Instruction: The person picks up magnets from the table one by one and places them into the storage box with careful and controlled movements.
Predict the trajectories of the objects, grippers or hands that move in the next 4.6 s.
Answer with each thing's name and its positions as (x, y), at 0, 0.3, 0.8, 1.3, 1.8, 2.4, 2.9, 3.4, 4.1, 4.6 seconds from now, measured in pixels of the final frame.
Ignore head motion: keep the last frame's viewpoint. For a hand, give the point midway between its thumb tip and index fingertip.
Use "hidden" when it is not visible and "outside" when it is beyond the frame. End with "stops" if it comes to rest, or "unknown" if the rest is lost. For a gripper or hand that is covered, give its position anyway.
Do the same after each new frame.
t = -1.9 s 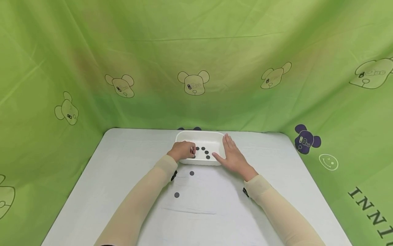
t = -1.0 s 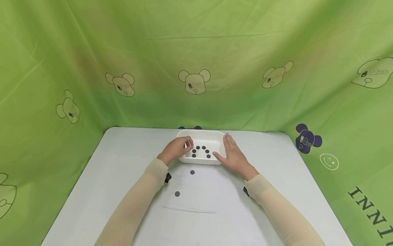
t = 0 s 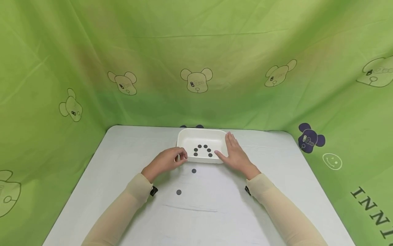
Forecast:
round black magnet: (179, 192) (179, 192) (179, 192) (179, 192) (179, 192) (179, 192) (179, 193) (180, 192) (186, 174) (192, 159)
left hand: (197, 160) (196, 168) (192, 180) (191, 189) (189, 192) (188, 193) (189, 193) (190, 191) (196, 173) (201, 159)

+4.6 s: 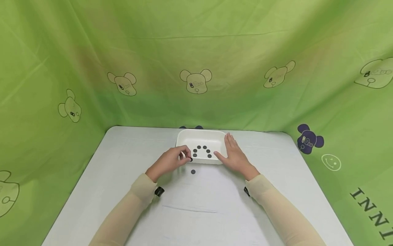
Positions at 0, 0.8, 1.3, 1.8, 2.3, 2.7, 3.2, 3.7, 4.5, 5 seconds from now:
round black magnet: (191, 159) (198, 148) (200, 149) stops
left hand: (201, 159) (208, 148) (210, 148) (211, 150) (212, 150) (212, 150) (212, 150) (212, 146) (201, 146) (193, 150)

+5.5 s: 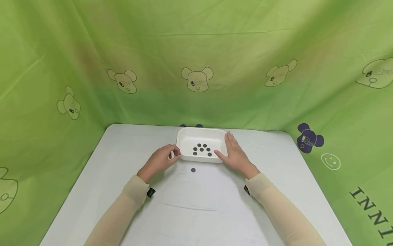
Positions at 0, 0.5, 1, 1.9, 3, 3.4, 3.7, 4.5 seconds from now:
round black magnet: (193, 169) (193, 169) (193, 169) (193, 169) (193, 171) (195, 172) (198, 170) (200, 153)
left hand: (190, 156) (193, 163) (199, 166) (203, 169) (204, 170) (205, 172) (208, 171) (210, 153)

